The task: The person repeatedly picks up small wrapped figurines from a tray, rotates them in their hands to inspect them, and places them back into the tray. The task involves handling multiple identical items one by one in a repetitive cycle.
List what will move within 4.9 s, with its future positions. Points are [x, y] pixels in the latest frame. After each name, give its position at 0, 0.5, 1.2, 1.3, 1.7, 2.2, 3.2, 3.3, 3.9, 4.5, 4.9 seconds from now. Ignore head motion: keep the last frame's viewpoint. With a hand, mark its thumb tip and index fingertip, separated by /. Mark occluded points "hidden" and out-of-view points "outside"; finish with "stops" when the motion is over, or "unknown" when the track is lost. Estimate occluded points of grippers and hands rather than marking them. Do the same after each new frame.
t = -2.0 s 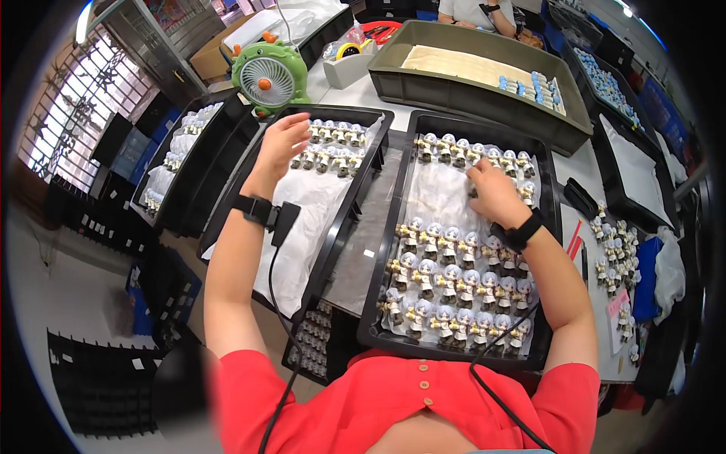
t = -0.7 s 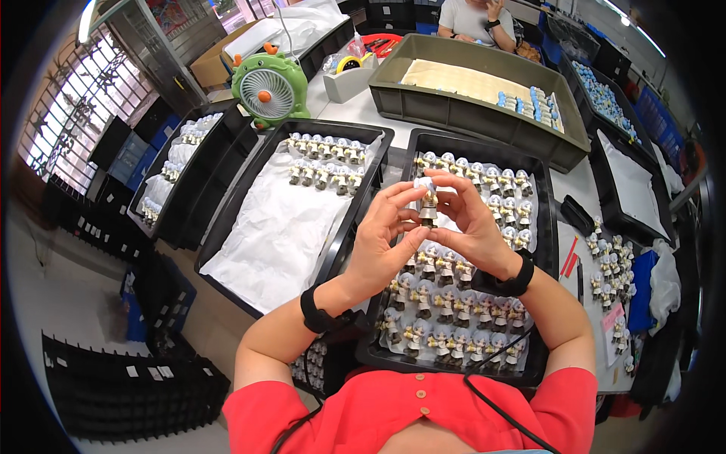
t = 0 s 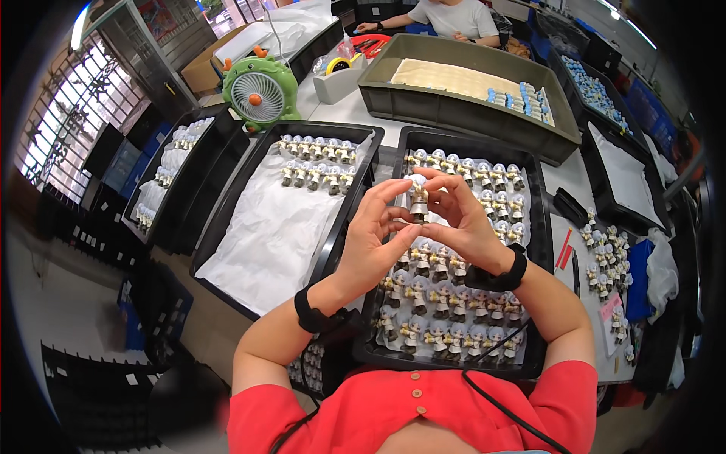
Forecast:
white and gold figurine: [417, 199] [418, 199] [418, 200] [418, 200] [415, 215] [409, 227] [323, 150] [278, 151] [281, 162] [286, 164] [289, 163]
left hand: [415, 229]/[408, 183] [417, 228]/[411, 190] [416, 228]/[406, 195] [417, 227]/[401, 190] [408, 214]/[406, 188] [415, 220]/[416, 190] [319, 136]/[328, 128] [279, 137]/[279, 132] [286, 167]/[279, 155] [289, 168]/[284, 155] [297, 168]/[287, 154]
right hand: [421, 231]/[427, 191] [423, 231]/[427, 188] [422, 231]/[429, 191] [421, 234]/[429, 189] [414, 245]/[419, 188] [413, 249]/[405, 201] [430, 231]/[440, 176] [428, 222]/[433, 173] [444, 212]/[440, 182] [447, 208]/[441, 185] unknown

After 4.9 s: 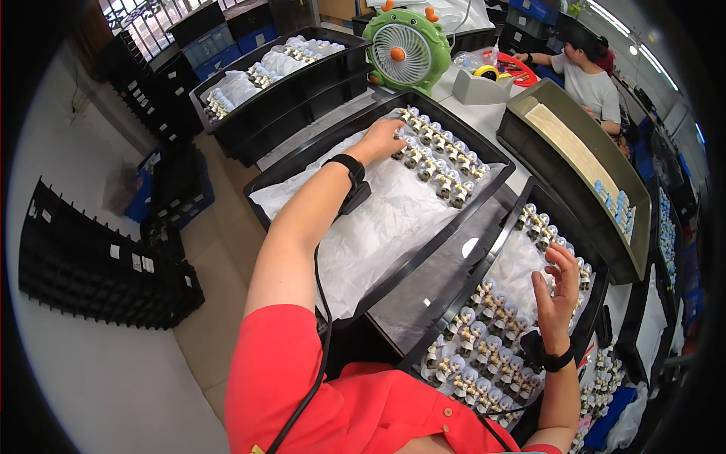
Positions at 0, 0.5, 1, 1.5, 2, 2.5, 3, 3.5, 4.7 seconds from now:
white and gold figurine: [570, 293] [570, 293] [570, 293] [570, 293] [570, 293] [570, 293] [570, 293] [570, 293] [539, 257]
left hand: [406, 145]/[401, 125] [405, 153]/[403, 126] [395, 160]/[395, 136] [408, 175]/[391, 131] [392, 139]/[386, 125] [392, 146]/[392, 127] [389, 143]/[383, 113] [438, 178]/[452, 156] [524, 258]/[527, 241]

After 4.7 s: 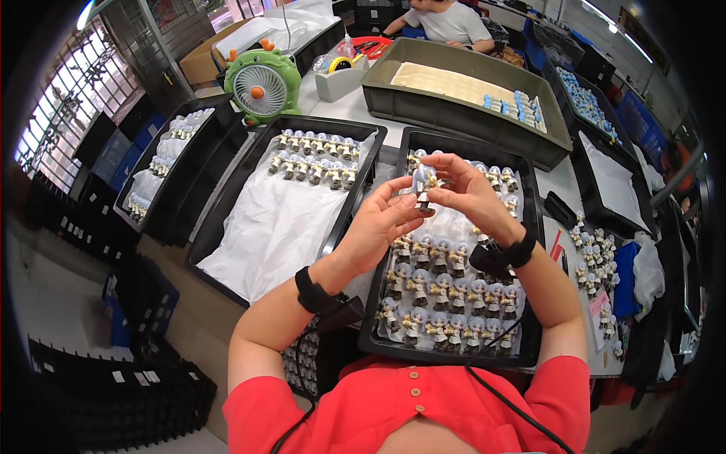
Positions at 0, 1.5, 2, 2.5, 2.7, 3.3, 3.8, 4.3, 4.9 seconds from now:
white and gold figurine: [422, 186] [414, 206] [418, 204] [411, 215] [413, 217] [419, 205] [291, 127] [264, 137] [270, 149]
left hand: [411, 195]/[415, 180] [422, 213]/[413, 186] [407, 196]/[417, 180] [409, 199]/[423, 186] [402, 199]/[426, 186] [414, 203]/[431, 187] [294, 129]/[287, 116] [267, 144]/[258, 134] [271, 157]/[268, 150]
right hand: [430, 194]/[422, 164] [419, 234]/[413, 186] [419, 234]/[422, 177] [411, 243]/[414, 183] [409, 248]/[413, 187] [416, 239]/[419, 179] [426, 218]/[427, 180] [433, 213]/[428, 190] [431, 218]/[424, 200]

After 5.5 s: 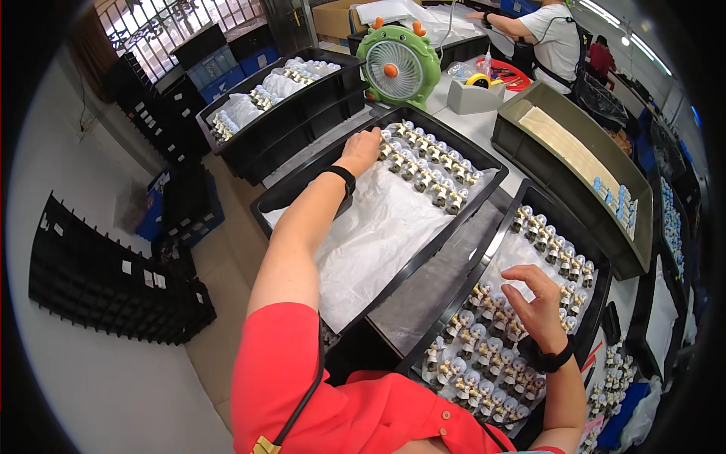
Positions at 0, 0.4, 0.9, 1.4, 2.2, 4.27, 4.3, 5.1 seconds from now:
left hand: [373, 148]/[373, 139] [377, 145]/[375, 134] [384, 159]/[381, 155] [373, 147]/[375, 144] [393, 153]/[393, 142] [357, 245]/[374, 218] [362, 242]/[377, 214] [297, 232]/[294, 212]
right hand: [508, 288]/[509, 275] [504, 291]/[505, 278] [503, 293]/[504, 279] [501, 294]/[502, 281] [502, 293]/[504, 280] [499, 309]/[501, 284] stops

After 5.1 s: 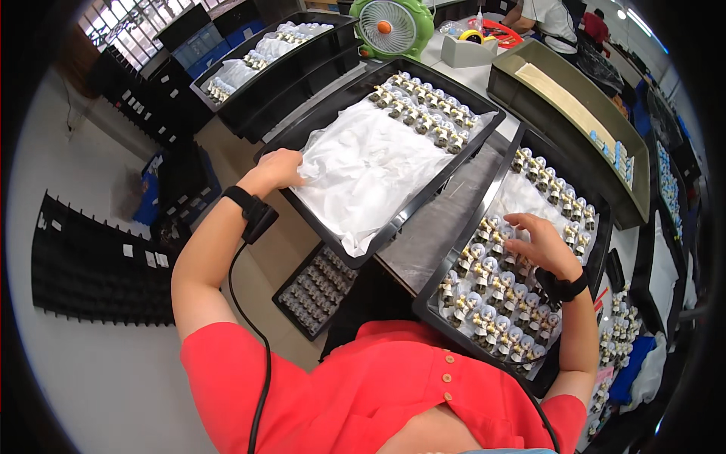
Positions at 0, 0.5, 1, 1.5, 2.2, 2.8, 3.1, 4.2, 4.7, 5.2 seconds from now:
white tissue paper sheet: [370, 165] [366, 164] [368, 164] [370, 160] [390, 148] stops
left hand: [300, 183]/[295, 164] [293, 161]/[295, 148] [303, 170]/[301, 144] [303, 161]/[305, 142] [409, 105]/[417, 104] [414, 101]/[415, 100] [423, 104]/[425, 101] [455, 132]/[457, 130] [460, 125]/[465, 122] [395, 87]/[402, 86]

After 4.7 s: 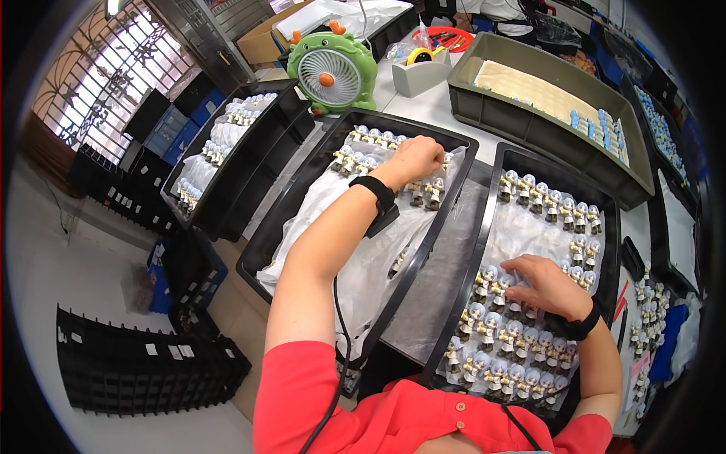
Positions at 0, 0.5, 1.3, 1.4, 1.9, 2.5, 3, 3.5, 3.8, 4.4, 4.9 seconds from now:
white and gold figurine: [484, 281] [484, 281] [484, 281] [484, 281] [484, 281] [507, 254] [503, 262] [496, 262] hidden hidden hidden
white tissue paper sheet: [361, 250] [361, 250] [361, 250] [361, 250] [361, 250] [361, 250] [361, 250] [349, 244] [341, 248] [353, 136] [387, 112]
left hand: [435, 164]/[439, 158] [357, 142]/[365, 138] [285, 219]/[280, 199] [263, 247]/[257, 229] [455, 282]/[465, 258] [509, 255]/[505, 219] [399, 266]/[401, 227] [297, 269]/[294, 245] [280, 229]/[291, 220] [365, 79]/[364, 64] [384, 71]/[381, 66]
right hand: [512, 293]/[508, 268] [511, 293]/[507, 267] [513, 294]/[508, 267] [512, 294]/[507, 267] [486, 291]/[486, 251] [511, 265]/[516, 243] [509, 269]/[511, 250] [500, 264]/[503, 246] [445, 288]/[434, 268] [385, 240]/[351, 209] [385, 191]/[375, 150]

